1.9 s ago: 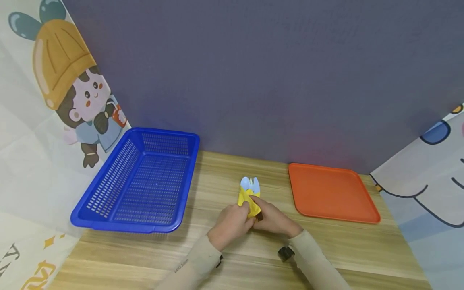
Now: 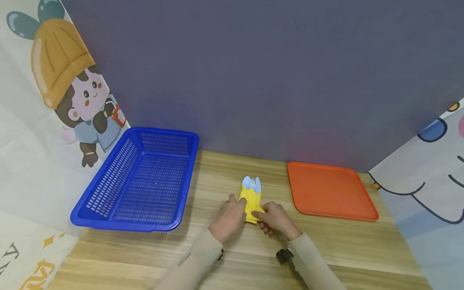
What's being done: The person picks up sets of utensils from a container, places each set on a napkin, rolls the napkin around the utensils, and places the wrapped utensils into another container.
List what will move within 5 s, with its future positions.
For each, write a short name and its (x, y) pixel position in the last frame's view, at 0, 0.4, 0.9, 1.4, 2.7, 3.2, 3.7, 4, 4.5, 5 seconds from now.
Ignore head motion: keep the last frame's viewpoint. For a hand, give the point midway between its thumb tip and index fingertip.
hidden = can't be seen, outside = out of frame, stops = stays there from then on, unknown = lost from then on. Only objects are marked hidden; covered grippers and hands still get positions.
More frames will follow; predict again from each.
yellow napkin with light blue utensils: (251, 200) (250, 200) (250, 200) (250, 200) (252, 194) (253, 195) (251, 191) stops
left hand: (246, 212) (245, 207) (250, 212) (252, 212) (251, 209) (252, 211) (252, 208) stops
right hand: (258, 219) (258, 219) (259, 219) (260, 220) (266, 219) (268, 222) (272, 214) (269, 215) (266, 207) (264, 212)

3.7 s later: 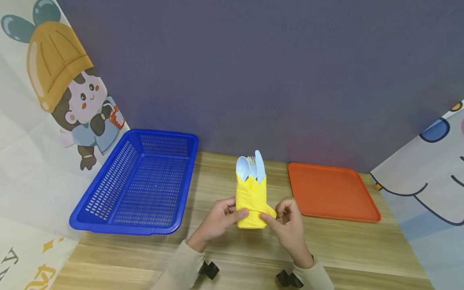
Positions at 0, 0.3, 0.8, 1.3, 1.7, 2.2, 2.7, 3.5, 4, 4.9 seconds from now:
yellow napkin with light blue utensils: (252, 193) (252, 192) (254, 191) (255, 193) (259, 195) (259, 195) (257, 195) (215, 163) (177, 160) (173, 175)
left hand: (253, 210) (253, 209) (257, 209) (256, 209) (256, 208) (258, 211) (257, 212) (211, 180) (174, 171) (168, 186)

